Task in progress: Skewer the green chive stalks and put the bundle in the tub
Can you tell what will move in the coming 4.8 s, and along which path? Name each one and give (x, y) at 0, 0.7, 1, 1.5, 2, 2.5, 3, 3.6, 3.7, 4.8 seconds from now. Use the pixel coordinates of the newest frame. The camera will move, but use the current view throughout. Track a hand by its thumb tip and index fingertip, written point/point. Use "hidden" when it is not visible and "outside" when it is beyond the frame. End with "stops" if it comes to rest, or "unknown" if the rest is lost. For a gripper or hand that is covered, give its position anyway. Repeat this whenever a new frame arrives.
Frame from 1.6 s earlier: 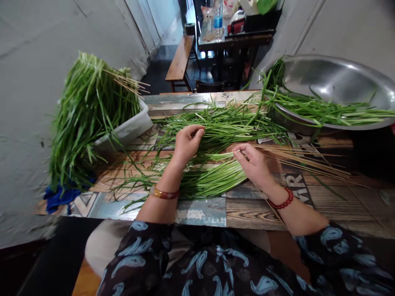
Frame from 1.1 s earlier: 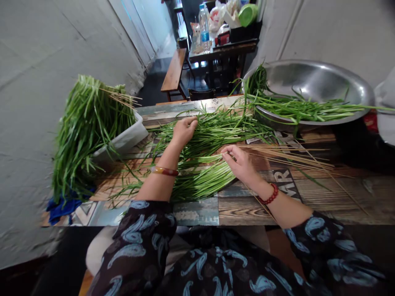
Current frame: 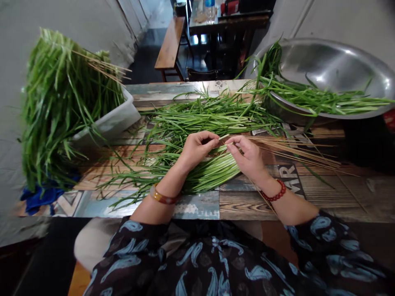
bundle of green chive stalks: (211, 171) (212, 173) (212, 172) (212, 172) (212, 171) (212, 173) (212, 167) (202, 161) stops
thin bamboo skewer: (259, 192) (255, 191) (256, 190) (256, 190) (255, 190) (257, 190) (249, 175) (236, 147) stops
left hand: (220, 142)/(222, 143) (219, 143)/(221, 145) (219, 143)/(221, 145) (219, 144)/(222, 146) (220, 146)/(224, 148) (223, 147)/(222, 150) (224, 147)/(219, 153) (218, 138)/(214, 144) (219, 139)/(212, 146) (222, 132)/(219, 137)
right hand: (228, 145)/(226, 146) (228, 145)/(227, 145) (228, 145)/(226, 145) (228, 144)/(227, 144) (233, 141)/(229, 134) (228, 143)/(227, 142) (241, 135)/(231, 136) (233, 146)/(235, 153) stops

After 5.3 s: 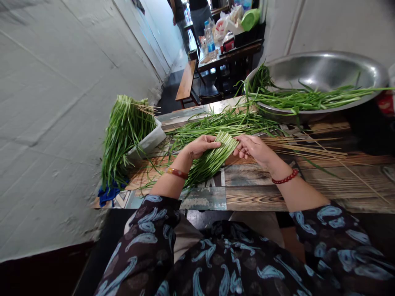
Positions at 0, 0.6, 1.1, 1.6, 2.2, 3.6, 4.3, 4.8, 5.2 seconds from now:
bundle of green chive stalks: (209, 162) (205, 158) (205, 158) (206, 159) (206, 159) (210, 162) (214, 170) (216, 168) (217, 167)
thin bamboo skewer: (237, 143) (233, 143) (233, 143) (233, 143) (233, 145) (235, 150) (250, 171) stops
left hand: (222, 146)/(222, 148) (210, 132)/(212, 139) (217, 133)/(220, 140) (219, 135)/(222, 143) (218, 136)/(220, 143) (221, 143)/(218, 149) (223, 144)/(220, 150) (221, 126)/(225, 127) (224, 125)/(226, 128)
right hand: (237, 135)/(232, 142) (236, 145)/(236, 149) (235, 145)/(235, 150) (236, 145)/(235, 150) (235, 146)/(234, 151) (233, 152)/(236, 159) (233, 146)/(233, 150) stops

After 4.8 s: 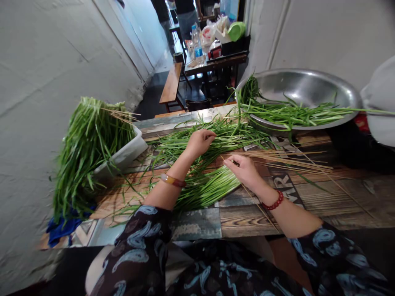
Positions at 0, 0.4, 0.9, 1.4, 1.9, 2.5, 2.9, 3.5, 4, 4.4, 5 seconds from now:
bundle of green chive stalks: (209, 187) (210, 186) (208, 187) (206, 187) (209, 186) (209, 185) (211, 186) (217, 186) stops
left hand: (213, 138)/(217, 138) (215, 137)/(217, 139) (211, 128)/(212, 129) (213, 138)/(208, 138) (225, 148)/(223, 149) (204, 140)/(204, 141) (223, 160)/(222, 164) (223, 158)/(221, 160) (224, 159)/(221, 158) stops
right hand: (225, 161)/(225, 166) (225, 161)/(224, 166) (225, 161)/(224, 166) (226, 161)/(224, 165) (227, 159)/(223, 151) (228, 159)/(224, 155) (228, 160)/(224, 154) (228, 162)/(221, 158) stops

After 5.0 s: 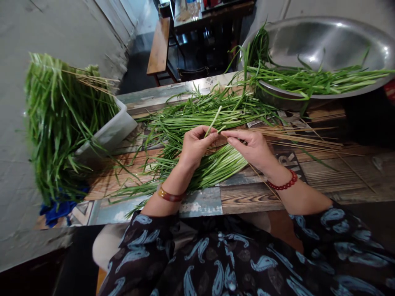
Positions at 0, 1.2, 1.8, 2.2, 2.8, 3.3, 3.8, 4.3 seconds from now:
single green chive stalk: (219, 132) (219, 133) (220, 133) (220, 134) (223, 138) (220, 142) hidden hidden
single green chive stalk: (211, 126) (213, 128) (213, 129) (214, 129) (219, 136) (212, 128) (217, 132) (219, 132)
left hand: (222, 135)/(218, 134) (224, 136)/(220, 135) (223, 136)/(220, 135) (222, 137)/(220, 136) (228, 142)/(225, 142) (216, 132)/(219, 129) (218, 134)/(222, 134) (219, 136)/(224, 133)

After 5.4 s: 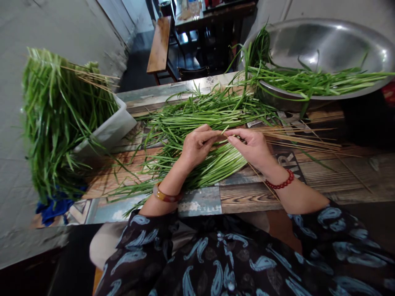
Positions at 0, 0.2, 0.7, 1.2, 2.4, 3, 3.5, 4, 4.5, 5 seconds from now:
bundle of green chive stalks: (217, 166) (217, 166) (213, 167) (185, 173) (108, 160) (124, 161) (134, 160) (136, 164) (137, 168) (149, 181)
thin bamboo skewer: (254, 170) (254, 170) (255, 171) (243, 143) hidden hidden (98, 62) (112, 65) (102, 73) (115, 97)
left hand: (220, 136)/(225, 136) (221, 138)/(226, 138) (224, 136)/(226, 135) (208, 133)/(205, 137) unknown
right hand: (229, 138)/(222, 136) (229, 139)/(224, 135) (230, 136)/(226, 133) (197, 94)/(196, 101) unknown

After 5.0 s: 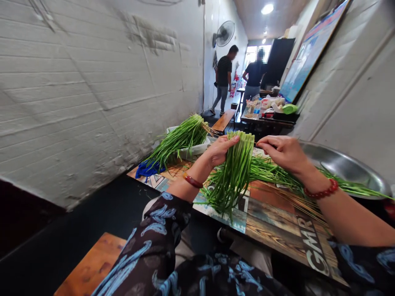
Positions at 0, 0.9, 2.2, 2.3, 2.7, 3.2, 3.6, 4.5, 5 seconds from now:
bundle of green chive stalks: (235, 171) (205, 146) (181, 138) (180, 138) (182, 128) stops
thin bamboo skewer: (256, 143) (229, 118) (211, 123) stops
thin bamboo skewer: hidden hidden hidden hidden hidden hidden hidden (283, 190) (269, 179)
left hand: (242, 138)/(244, 144) (192, 164)/(196, 160) (190, 157)/(192, 149) (189, 157)/(189, 150) (178, 169)/(177, 162) (220, 183)/(219, 176) (253, 197)/(252, 194) (258, 177)/(259, 180) (258, 178)/(260, 178)
right hand: (260, 144)/(257, 150) (235, 118)/(232, 122) (232, 143)/(231, 139) (239, 150)/(238, 146) (264, 178)/(261, 174) (284, 215)/(277, 211) (295, 201)/(289, 198) (291, 192)/(292, 196) (277, 182)/(273, 184)

